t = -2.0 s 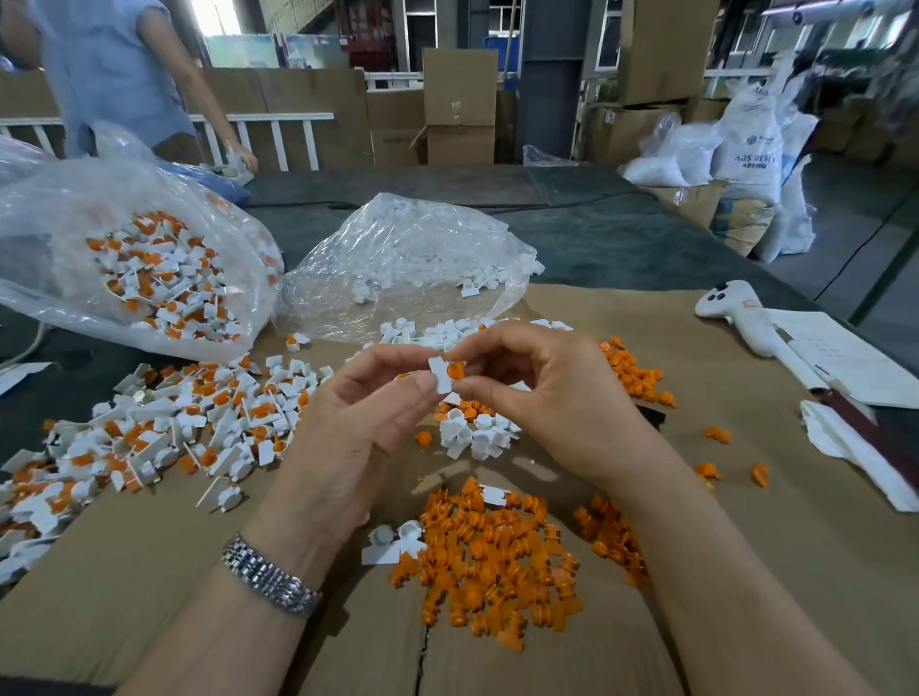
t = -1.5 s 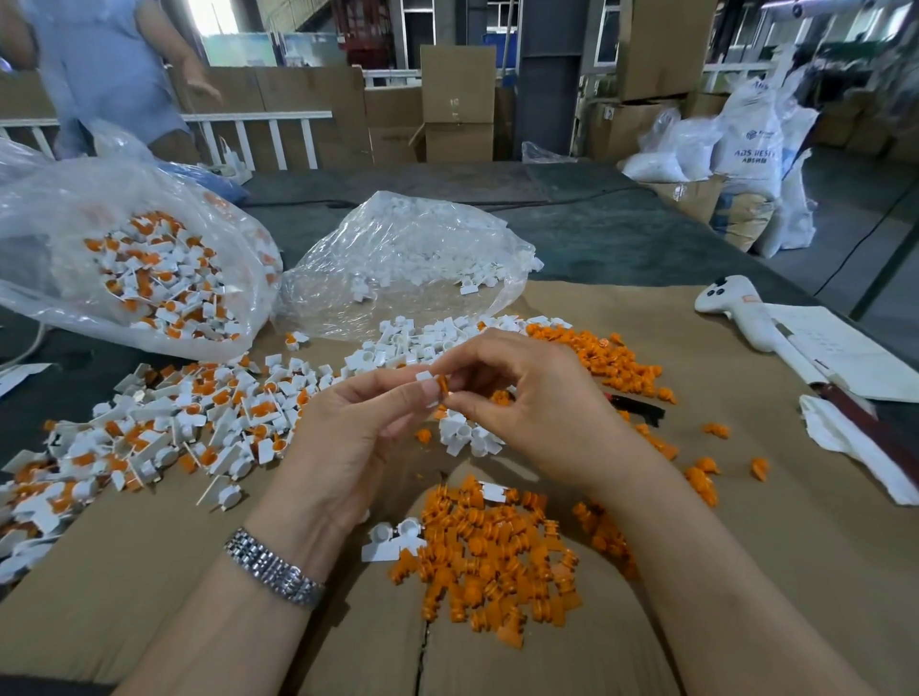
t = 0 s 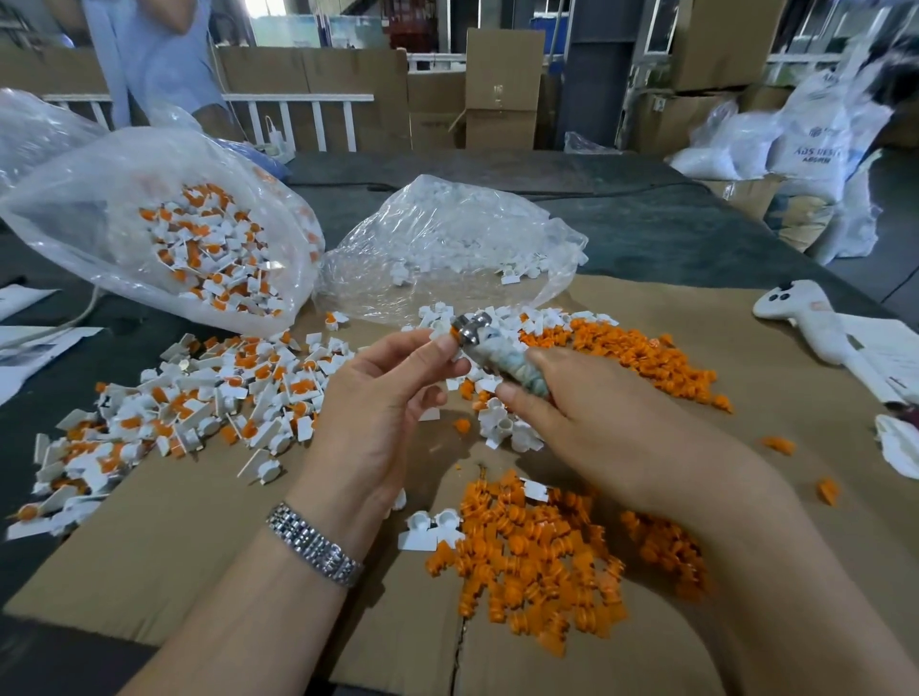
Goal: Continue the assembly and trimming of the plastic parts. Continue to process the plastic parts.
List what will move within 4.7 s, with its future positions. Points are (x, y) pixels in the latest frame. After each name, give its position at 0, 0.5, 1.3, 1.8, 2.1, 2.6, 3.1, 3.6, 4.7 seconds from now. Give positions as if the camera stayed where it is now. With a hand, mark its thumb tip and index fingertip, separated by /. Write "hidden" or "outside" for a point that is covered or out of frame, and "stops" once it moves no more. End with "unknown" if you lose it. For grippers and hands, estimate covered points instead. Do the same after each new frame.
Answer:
pliers with taped handle: (511, 360) (518, 366) (516, 368) (517, 368) (584, 376) (587, 384) stops
white and orange plastic part 1: (449, 337) (458, 348) (454, 348) (460, 354) hidden hidden hidden hidden hidden
white and orange plastic part 2: hidden hidden hidden hidden hidden hidden (500, 434) (500, 382) (495, 364)
left hand: (453, 344)/(448, 337) (462, 353)/(455, 348) (458, 346)/(450, 341) (449, 343)/(445, 345) (379, 344)/(396, 344) (469, 400)/(482, 391) (536, 460)/(530, 422) (501, 389)/(496, 381) (491, 380)/(497, 352)
right hand: (492, 381)/(508, 388) (487, 381)/(516, 405) (494, 391)/(517, 413) (482, 380)/(531, 407) (559, 383)/(602, 370) (555, 402)/(583, 375) (581, 484)/(568, 466) (543, 361)/(544, 357) (506, 380)/(512, 345)

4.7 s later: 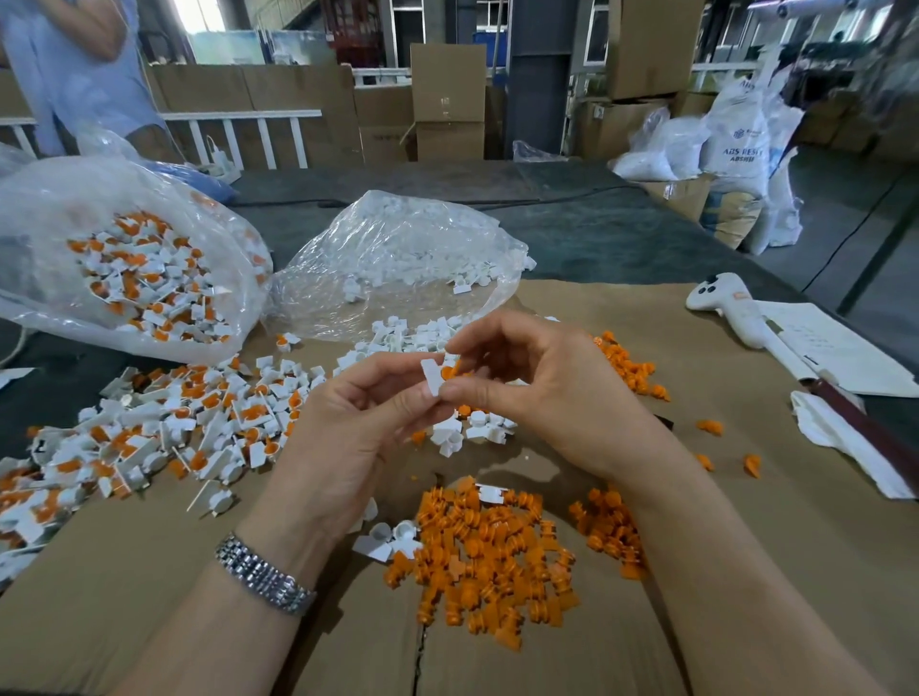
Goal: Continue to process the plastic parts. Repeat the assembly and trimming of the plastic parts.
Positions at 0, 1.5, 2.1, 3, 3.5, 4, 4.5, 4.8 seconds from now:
pliers with taped handle: (663, 422) (663, 422) (543, 375) (443, 377) (441, 384) (446, 372) (524, 387) (639, 422)
white and orange plastic part 2: (438, 375) (435, 383) (416, 371) (398, 352) (400, 358) (394, 361) hidden hidden
left hand: (435, 390)/(441, 363) (435, 388)/(426, 387) (415, 373)/(406, 370) (397, 356)/(386, 357) (398, 366)/(393, 367) (383, 353)/(389, 364) (330, 388)/(338, 378) (448, 422)/(445, 407)
right hand: (449, 390)/(453, 355) (440, 398)/(433, 364) (538, 391)/(564, 389) (446, 399)/(483, 425) (437, 398)/(465, 401) (449, 382)/(491, 409) (508, 402)/(543, 360) (505, 391)/(486, 379)

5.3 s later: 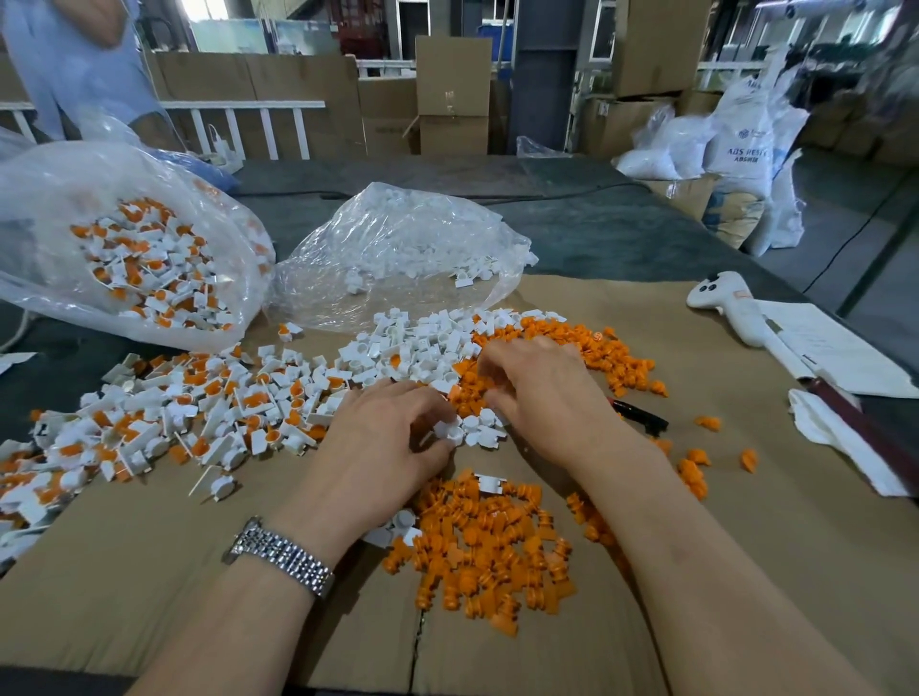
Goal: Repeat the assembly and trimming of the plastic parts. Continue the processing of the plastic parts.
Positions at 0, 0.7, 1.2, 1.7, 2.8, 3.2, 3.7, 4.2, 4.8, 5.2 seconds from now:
pliers with taped handle: (632, 412) (632, 412) (632, 412) (632, 412) (632, 412) (526, 370) (537, 326) (460, 369) (463, 373) (476, 361)
white and orange plastic part 3: hidden (440, 386) (439, 383) (436, 372) (434, 365) (417, 365) (407, 355) (398, 342) (404, 355) (400, 356)
left hand: (457, 431)/(458, 412) (432, 388)/(432, 369) (432, 389)/(438, 365) (425, 383)/(436, 354) (443, 371)/(431, 359) (418, 371)/(411, 359) (408, 359)/(396, 349) (398, 349)/(389, 341) (406, 359)/(397, 353) (392, 343)/(400, 346)
right hand: (481, 384)/(477, 367) (467, 360)/(465, 357) (454, 371)/(451, 369) (452, 374)/(442, 351) (446, 377)/(441, 352) (504, 368)/(536, 338) (532, 355)/(540, 357) (451, 390)/(476, 395) (437, 390)/(474, 404) (451, 377)/(493, 401)

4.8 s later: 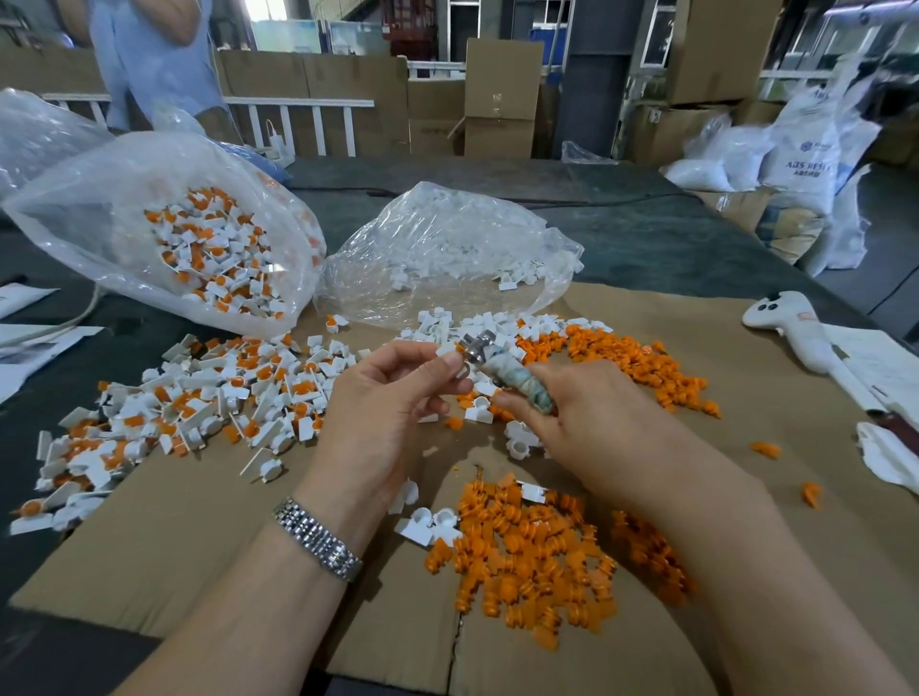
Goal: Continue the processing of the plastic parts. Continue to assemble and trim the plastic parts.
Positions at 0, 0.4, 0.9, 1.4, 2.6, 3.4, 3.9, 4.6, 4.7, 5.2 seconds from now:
pliers with taped handle: (517, 377) (530, 366) (565, 393) (730, 432) stops
white and orange plastic part 3: (458, 354) (453, 355) (474, 380) (480, 391) (479, 377) hidden hidden hidden hidden hidden
white and orange plastic part 4: hidden hidden hidden hidden hidden hidden (507, 418) (508, 396) (510, 389) (502, 390)
left hand: (460, 359)/(450, 352) (445, 342)/(453, 345) (470, 358)/(471, 356) (471, 376)/(476, 378) (465, 366)/(467, 366) (547, 444)/(506, 439) (528, 432)/(496, 423) (518, 406)/(514, 409) (513, 407)/(510, 396) (503, 407)/(518, 370)
right hand: (487, 392)/(522, 409) (504, 381)/(543, 408) (538, 409)/(589, 379) (494, 398)/(479, 377) (480, 388)/(486, 379) (570, 484)/(579, 462) (539, 380)/(537, 370) (528, 394)/(515, 389) (526, 389)/(519, 379) (514, 382)/(509, 375)

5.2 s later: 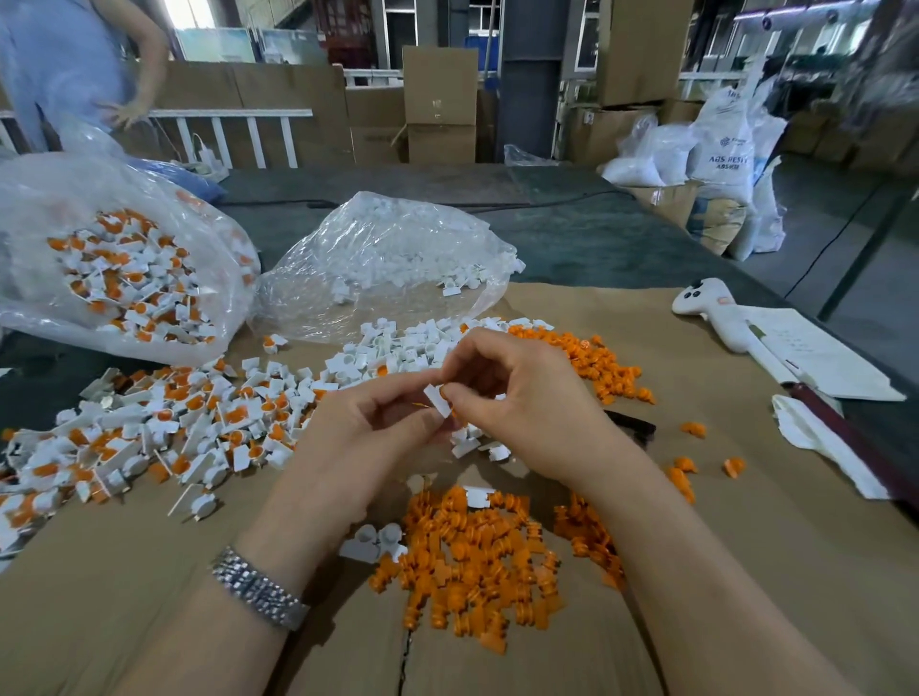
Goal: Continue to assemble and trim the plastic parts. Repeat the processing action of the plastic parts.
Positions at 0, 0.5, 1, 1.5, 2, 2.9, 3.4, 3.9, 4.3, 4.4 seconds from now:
pliers with taped handle: (625, 422) (625, 422) (625, 422) (625, 422) (513, 407) (446, 381) (452, 387) (496, 360) (519, 399) (514, 395)
white and orange plastic part 4: (438, 399) (423, 384) (425, 383) (423, 398) (413, 386) (391, 358) (398, 370) (401, 383) hidden hidden
left hand: (441, 415)/(452, 377) (418, 390)/(430, 360) (421, 388)/(415, 380) (421, 409)/(416, 405) (414, 394)/(404, 386) (390, 361)/(384, 359) (398, 379)/(395, 375) (386, 368)/(384, 381) (326, 375)/(327, 362) (372, 388)/(376, 380)
right hand: (449, 389)/(444, 383) (445, 392)/(434, 362) (438, 395)/(431, 360) (434, 403)/(421, 378) (505, 416)/(555, 398) (442, 400)/(479, 420) (431, 401)/(461, 410) (477, 374)/(515, 388) (497, 417)/(535, 375) (497, 408)/(508, 381)

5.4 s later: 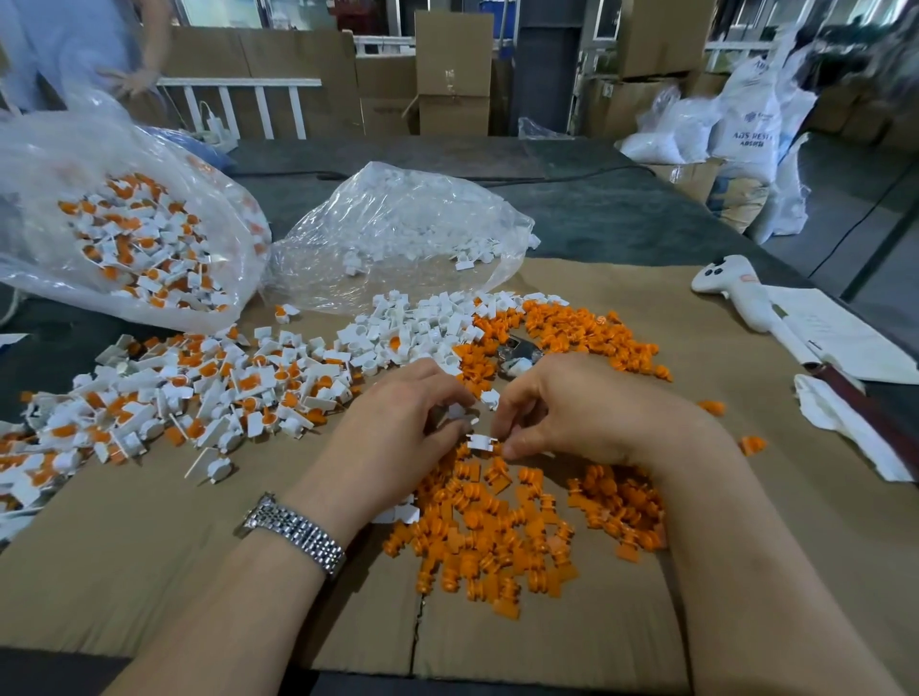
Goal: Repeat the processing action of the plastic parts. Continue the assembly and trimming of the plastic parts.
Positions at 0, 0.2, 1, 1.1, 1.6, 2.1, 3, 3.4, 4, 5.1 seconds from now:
pliers with taped handle: (520, 362) (520, 362) (520, 362) (520, 362) (520, 362) (520, 362) (520, 362) (537, 372) (504, 323) (452, 343)
white and orange plastic part 5: hidden (470, 434) (447, 373) (448, 367) (445, 360) (441, 348) (442, 352) (425, 349) (400, 325) (402, 329)
left hand: (474, 418)/(479, 402) (465, 415)/(465, 412) (449, 388)/(454, 363) (445, 383)/(455, 354) (445, 369)/(447, 342) (433, 370)/(440, 346) (441, 361)/(439, 349) (428, 354)/(416, 343) (395, 323)/(393, 314) (401, 328)/(397, 323)
right hand: (497, 451)/(487, 438) (483, 454)/(479, 438) (490, 363)/(498, 351) (485, 349)/(496, 340) (457, 351)/(466, 356) (456, 368)/(449, 328) (450, 367)/(448, 337) (519, 383)/(563, 359) (483, 343)/(510, 378) (416, 358)/(460, 373)

